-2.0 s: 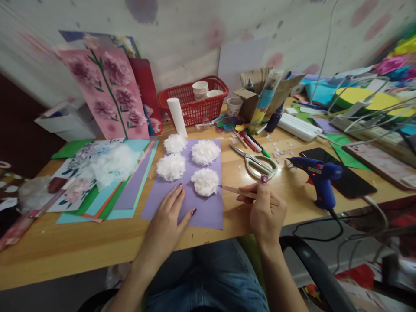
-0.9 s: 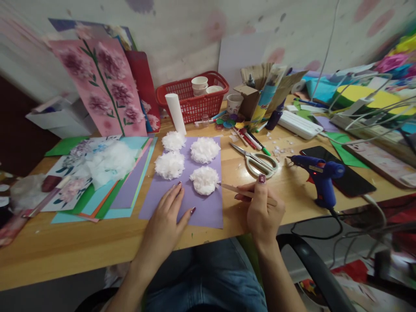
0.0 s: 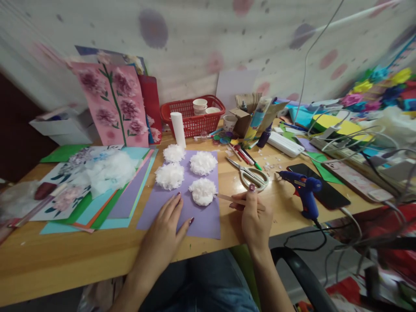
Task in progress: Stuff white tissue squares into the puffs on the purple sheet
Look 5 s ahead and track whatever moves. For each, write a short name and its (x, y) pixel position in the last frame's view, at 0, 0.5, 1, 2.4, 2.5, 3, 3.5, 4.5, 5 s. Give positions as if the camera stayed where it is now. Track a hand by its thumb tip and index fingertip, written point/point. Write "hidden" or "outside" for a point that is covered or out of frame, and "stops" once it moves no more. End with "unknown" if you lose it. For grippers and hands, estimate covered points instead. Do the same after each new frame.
flat wooden stick: (239, 201) (242, 200) (239, 200) (258, 208) (269, 206) (266, 237) (280, 241) (319, 225) (250, 207)
left hand: (189, 217)/(186, 199) (188, 217)/(185, 200) (189, 217)/(186, 200) (187, 217)/(186, 201) (187, 217)/(186, 202) (230, 217)/(234, 227) (231, 221)/(238, 240) (277, 219)/(266, 232) (192, 217)/(192, 212)
right hand: (249, 186)/(234, 199) (253, 183)/(238, 197) (242, 182)/(228, 196) (273, 196)/(255, 202) (287, 197)/(264, 202) (300, 230)/(274, 241) (318, 229)/(285, 237) (351, 228)/(330, 232) (262, 201)/(244, 206)

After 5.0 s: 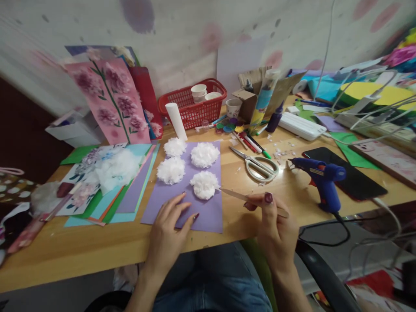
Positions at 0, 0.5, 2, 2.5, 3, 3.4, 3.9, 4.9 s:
flat wooden stick: (252, 201) (244, 193) hidden hidden (262, 209) (263, 221) (256, 207) (243, 198)
white tissue square: hidden hidden hidden hidden (155, 161) (214, 206) (212, 191) hidden
left hand: (192, 212)/(192, 206) (188, 212)/(187, 195) (106, 178)/(113, 184) (143, 156)/(143, 154) (154, 154)/(152, 156) (211, 197)/(213, 193) (216, 187)/(219, 182) (187, 209)/(185, 190)
right hand: (266, 195)/(247, 200) (253, 187)/(239, 193) unknown

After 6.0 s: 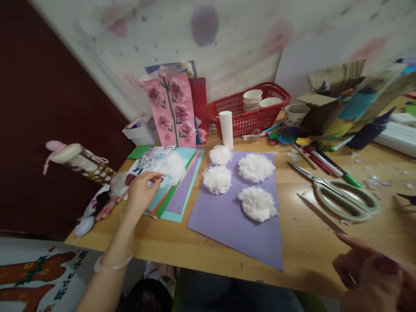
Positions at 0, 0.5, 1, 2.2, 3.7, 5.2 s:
flat wooden stick: hidden hidden (343, 262) (328, 239) (347, 246) (336, 245)
left hand: (159, 180)/(163, 177) (168, 179)/(169, 178) (178, 185)/(179, 186) (242, 217)/(245, 204) (177, 182)/(177, 182) (190, 195)/(187, 194)

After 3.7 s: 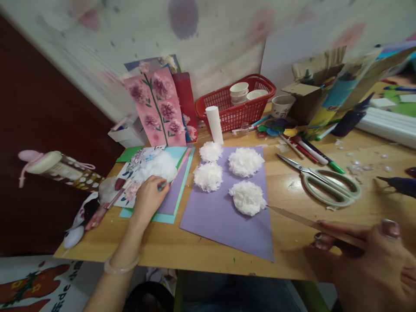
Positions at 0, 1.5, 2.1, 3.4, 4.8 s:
flat wooden stick: (332, 233) (321, 234) (331, 239) hidden (341, 211)
white tissue square: hidden (183, 197) (227, 219) (181, 214) (181, 214)
left hand: (167, 183)/(168, 183) (180, 196)/(178, 195) (225, 213)/(220, 214) (171, 180)/(169, 182) (173, 172)/(171, 172)
right hand: (370, 215)/(335, 233) (358, 223)/(308, 225) (367, 227)/(313, 230) unknown

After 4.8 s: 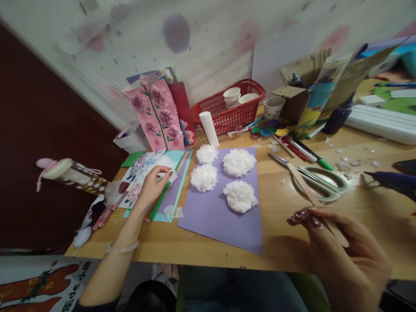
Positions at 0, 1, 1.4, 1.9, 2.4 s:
flat wooden stick: (317, 204) (307, 224) (293, 219) (274, 219) (279, 212)
white tissue square: (172, 177) (248, 209) (249, 199) hidden hidden
left hand: (171, 174)/(169, 175) (245, 202)/(248, 193) (235, 201)/(237, 189) (228, 214)/(225, 188) (228, 212)/(224, 188)
right hand: (305, 217)/(308, 212) (334, 225)/(300, 222) (299, 221)/(279, 216) (279, 224)/(266, 218) (305, 216)/(283, 213)

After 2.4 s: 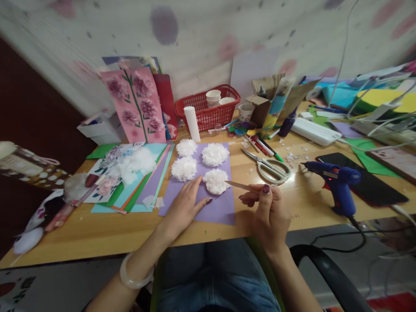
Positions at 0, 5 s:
flat wooden stick: (248, 188) (167, 197)
left hand: (208, 197)/(204, 177) (175, 185)/(171, 201)

